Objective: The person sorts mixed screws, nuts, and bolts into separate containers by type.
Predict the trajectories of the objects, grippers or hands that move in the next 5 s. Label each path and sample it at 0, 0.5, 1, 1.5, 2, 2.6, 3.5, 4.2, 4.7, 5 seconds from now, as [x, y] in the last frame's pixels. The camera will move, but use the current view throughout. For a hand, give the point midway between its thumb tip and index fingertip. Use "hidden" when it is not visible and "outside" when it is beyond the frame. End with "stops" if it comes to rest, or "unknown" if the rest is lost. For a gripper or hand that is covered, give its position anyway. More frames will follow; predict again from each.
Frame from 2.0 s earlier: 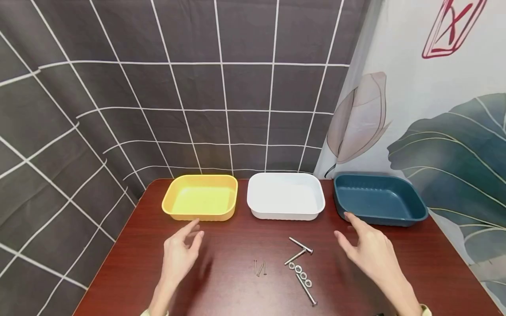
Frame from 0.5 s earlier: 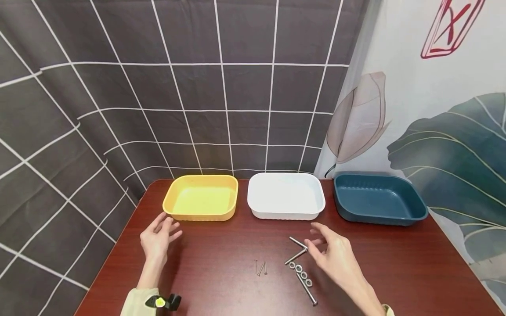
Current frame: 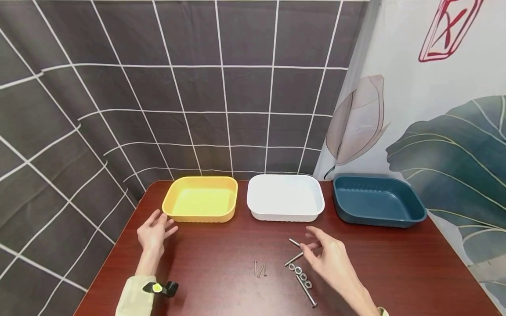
small thin screw: [264, 270] [264, 270] [264, 270] [264, 270] [264, 270] [264, 270] hidden [270, 258] [270, 242] [262, 230]
right hand: [308, 240] [297, 249] [285, 255] [278, 263] [275, 265] [271, 269] [271, 271] [276, 264] [276, 247] [269, 236]

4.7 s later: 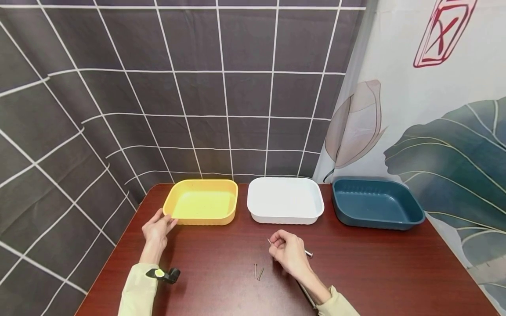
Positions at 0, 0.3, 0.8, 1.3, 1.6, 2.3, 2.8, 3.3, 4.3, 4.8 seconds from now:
small thin screw: [270, 243] [262, 232] [248, 215] hidden hidden hidden [219, 211] hidden hidden hidden
right hand: [276, 248] [269, 238] [254, 221] [235, 209] [229, 206] [227, 204] [234, 204] [241, 213] [260, 234] [267, 252]

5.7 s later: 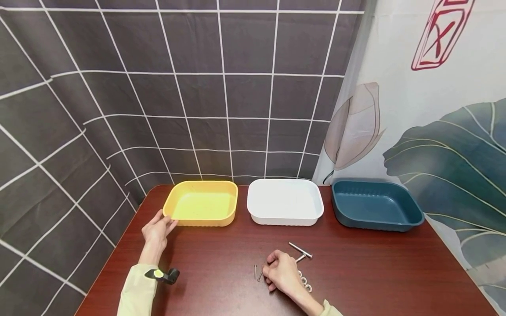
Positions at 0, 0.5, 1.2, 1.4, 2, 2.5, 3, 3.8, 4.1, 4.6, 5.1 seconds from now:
right hand: [269, 270] [268, 271] [266, 270] [269, 273] [269, 278] [269, 260] [263, 242] [240, 210] [234, 204] [231, 200] [235, 198]

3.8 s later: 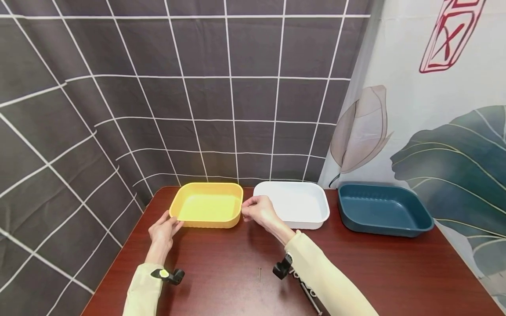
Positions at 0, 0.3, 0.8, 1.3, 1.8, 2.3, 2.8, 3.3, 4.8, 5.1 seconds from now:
right hand: [245, 212] [239, 205] [236, 202] [240, 200] [249, 212] [259, 230] [263, 241] [267, 252] [265, 271] [265, 271]

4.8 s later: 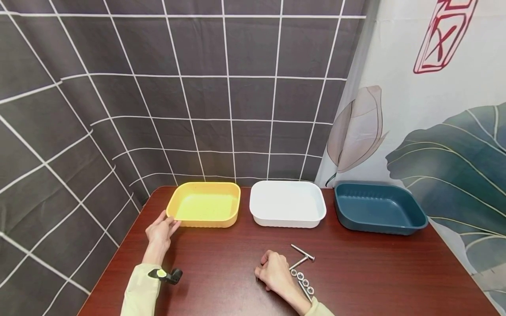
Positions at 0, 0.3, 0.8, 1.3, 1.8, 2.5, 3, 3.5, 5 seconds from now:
right hand: [263, 270] [262, 270] [263, 272] [264, 274] [262, 270] [260, 257] [258, 244] [251, 229] [232, 204]

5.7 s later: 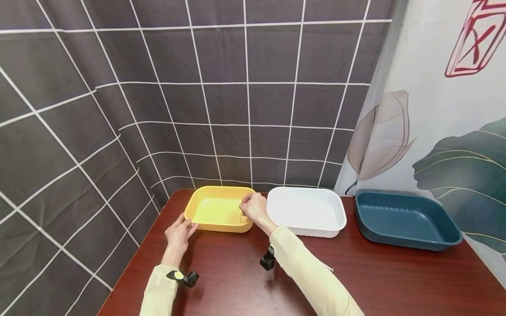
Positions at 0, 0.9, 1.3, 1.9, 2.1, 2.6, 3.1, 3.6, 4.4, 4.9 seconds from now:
left hand: [189, 218] [190, 217] [189, 218] [188, 218] [199, 219] [233, 225] [255, 223] [268, 220] [273, 217] [273, 218]
right hand: [246, 205] [300, 201] [322, 216] [336, 226] [337, 229] [339, 233] [340, 240] [339, 242] [334, 246] [329, 251]

